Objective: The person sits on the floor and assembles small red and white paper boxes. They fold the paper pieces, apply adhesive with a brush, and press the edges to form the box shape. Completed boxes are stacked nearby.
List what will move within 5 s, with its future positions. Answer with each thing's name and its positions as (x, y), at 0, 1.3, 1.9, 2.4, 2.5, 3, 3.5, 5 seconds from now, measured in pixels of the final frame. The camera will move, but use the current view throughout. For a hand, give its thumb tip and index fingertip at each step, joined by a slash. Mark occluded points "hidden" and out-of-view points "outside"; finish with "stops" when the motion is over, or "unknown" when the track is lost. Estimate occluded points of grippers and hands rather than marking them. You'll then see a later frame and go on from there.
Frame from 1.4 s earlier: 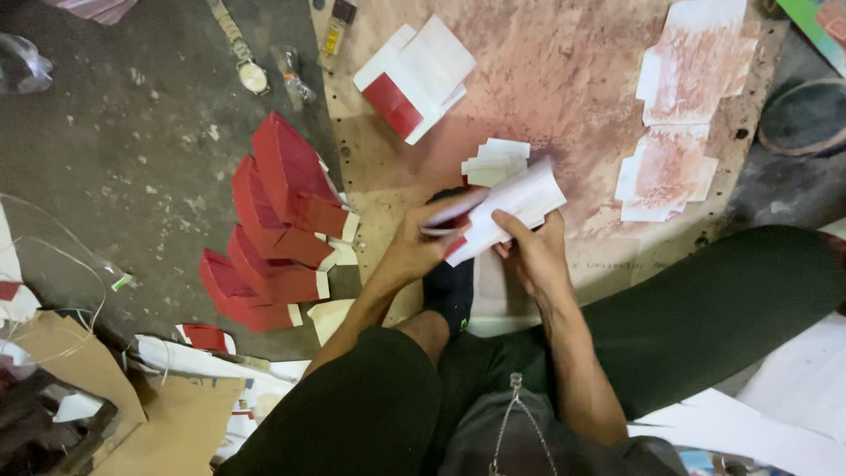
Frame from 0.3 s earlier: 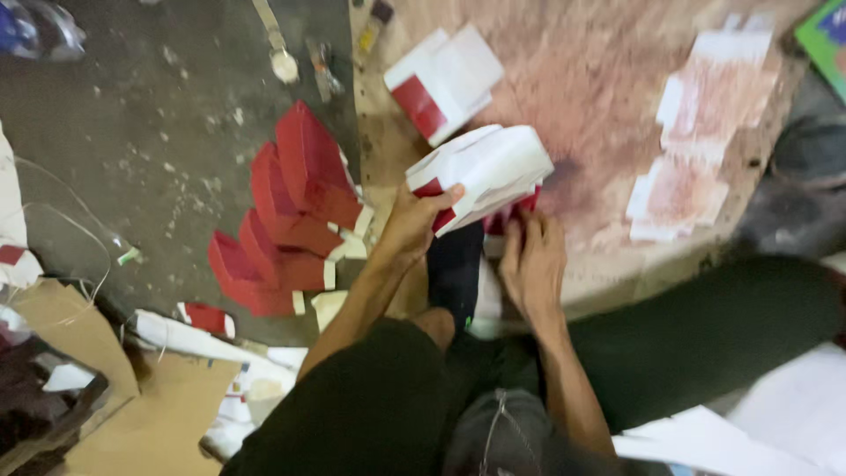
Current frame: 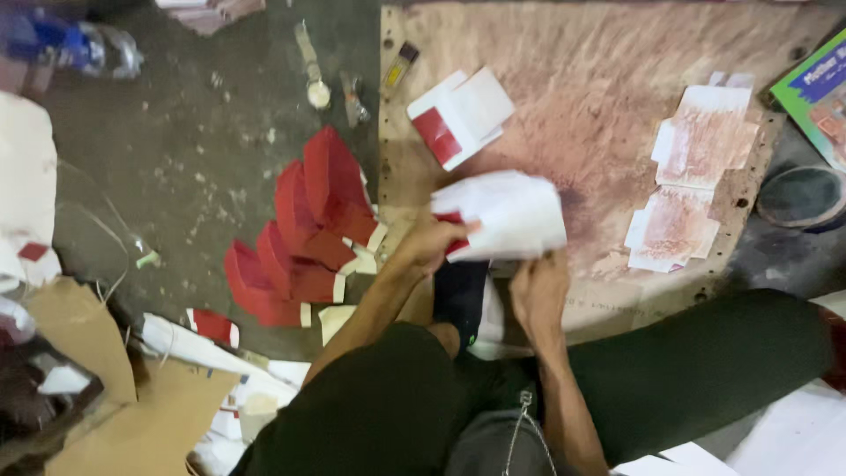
stack of red and white paper box blanks: (502, 216) (474, 209) (506, 238) (495, 250) (489, 208) (488, 205) (494, 211) (506, 211)
left hand: (480, 247)/(475, 225) (447, 218)/(440, 198) (482, 225)/(478, 198) (475, 238)/(472, 215) (478, 247)/(480, 227) (470, 237)/(463, 223) (479, 234)/(471, 220) (490, 211)/(478, 192)
right hand: (532, 262)/(531, 259) (545, 241)/(555, 227) (534, 243)/(538, 230) (527, 250)/(538, 233) (520, 253)/(534, 237) (525, 263)/(532, 245) (521, 263)/(526, 255) (524, 250)/(533, 233)

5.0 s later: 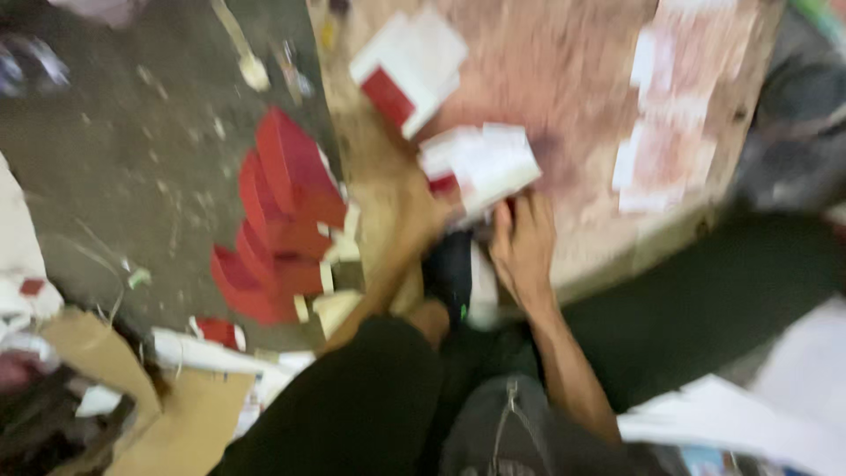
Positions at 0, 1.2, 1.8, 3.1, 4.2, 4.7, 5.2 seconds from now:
stack of red and white paper box blanks: (481, 169) (451, 123) (453, 147) (480, 181) (435, 146) (485, 173) (474, 193)
left hand: (464, 171)/(450, 153) (455, 164)/(434, 152) (453, 165)/(445, 144) (457, 182)/(447, 174) (452, 172)/(439, 168) (468, 172)/(448, 157) (461, 178)/(451, 147)
right hand: (503, 208)/(511, 188) (493, 206)/(504, 191) (490, 210)/(507, 185) (500, 200)/(504, 184) (491, 207)/(502, 185) (504, 202)/(509, 190) (487, 202)/(482, 180)

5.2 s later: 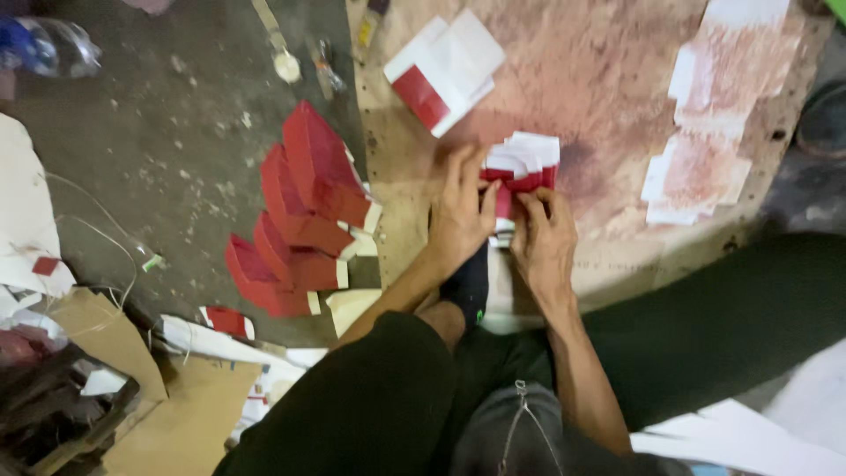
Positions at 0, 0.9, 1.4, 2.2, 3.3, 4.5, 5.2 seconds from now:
stack of red and white paper box blanks: (443, 71) (443, 53) (447, 116) (524, 213) (506, 198) (500, 176) (505, 196)
left hand: (501, 180)/(494, 147) (480, 137)/(470, 95) (464, 138)/(459, 119) (476, 212)/(480, 190) (467, 209)/(466, 205) (474, 206)/(470, 178) (478, 216)/(472, 186)
right hand: (525, 207)/(523, 183) (517, 79)/(536, 60) (508, 138)/(511, 121) (515, 198)/(537, 188) (539, 223)/(537, 202) (528, 225)/(536, 202) (527, 233)/(532, 215)

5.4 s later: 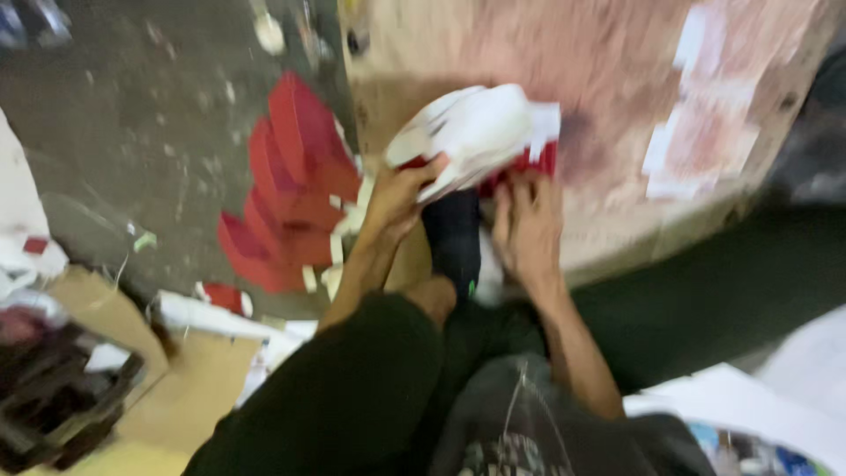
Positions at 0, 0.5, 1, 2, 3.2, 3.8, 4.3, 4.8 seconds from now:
stack of red and white paper box blanks: (460, 138) (487, 162) (490, 169) (471, 165) (421, 133) (479, 142) (470, 143) (454, 128)
left hand: (471, 210)/(461, 180) (470, 189)/(460, 156) (466, 174)/(459, 145) (457, 159)/(428, 133) (430, 167)/(424, 147) (451, 166)/(462, 162) (454, 157)/(466, 141) (458, 158)/(453, 142)
right hand: (511, 205)/(520, 183) (510, 208)/(516, 183) (514, 195)/(520, 175) (501, 182)/(517, 161) (494, 217)/(498, 199) (517, 216)/(511, 183) (510, 236)/(496, 194) (507, 205)/(518, 184)

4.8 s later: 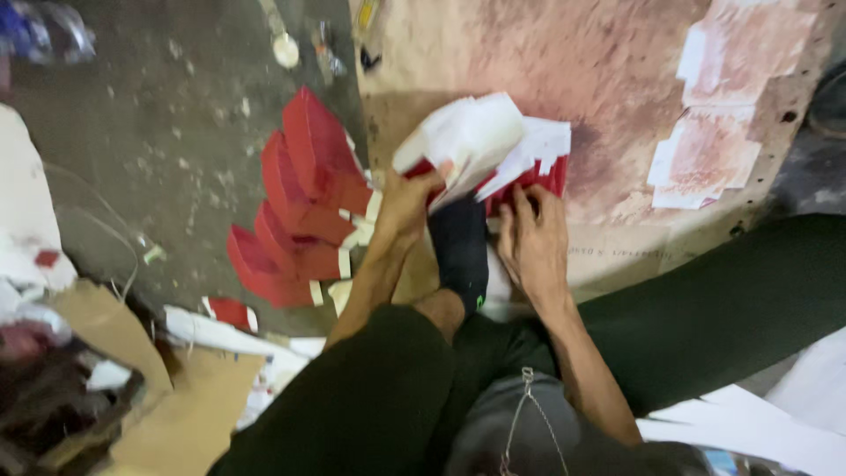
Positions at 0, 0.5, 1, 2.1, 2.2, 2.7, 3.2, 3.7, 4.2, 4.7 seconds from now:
stack of red and white paper box blanks: (460, 143) (460, 127) (464, 129) (497, 190) (491, 174) (497, 205) (464, 153) (445, 158) (458, 157) (497, 203)
left hand: (465, 172)/(459, 157) (468, 181)/(454, 158) (473, 176)/(456, 145) (479, 187)/(459, 166) (483, 179)/(467, 155) (477, 182)/(454, 157) (458, 171)/(450, 169) (433, 181)/(430, 171) (457, 183)/(451, 174) (471, 188)/(456, 176)

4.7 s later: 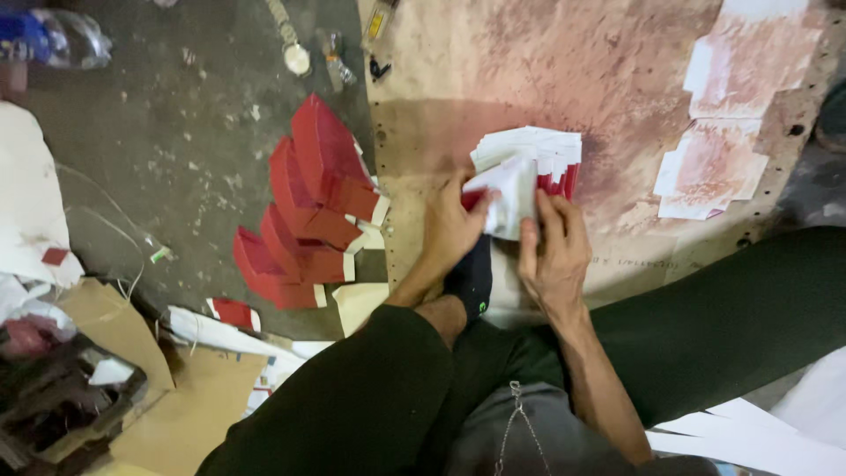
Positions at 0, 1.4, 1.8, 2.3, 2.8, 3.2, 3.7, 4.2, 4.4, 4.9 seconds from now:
stack of red and white paper box blanks: (502, 194) (490, 174) (483, 161) (512, 184) (502, 165) (489, 155) (492, 148) (498, 204) (480, 192) (519, 180)
left hand: (476, 180)/(461, 168) (498, 178)/(488, 165) (486, 173)/(467, 159) (496, 179)/(482, 169) (500, 166)/(482, 161) (484, 165)/(480, 147) (477, 156)/(465, 145) (472, 192)/(473, 179) (487, 194)/(473, 181) (510, 195)/(500, 158)
right hand: (523, 217)/(531, 199) (539, 213)/(553, 207) (529, 226)/(553, 220) (561, 217)/(566, 206) (542, 223)/(566, 204) (525, 221)/(549, 207) (549, 212)/(557, 193) (516, 226)/(530, 204) (529, 215)/(533, 203) (528, 212)/(539, 197)

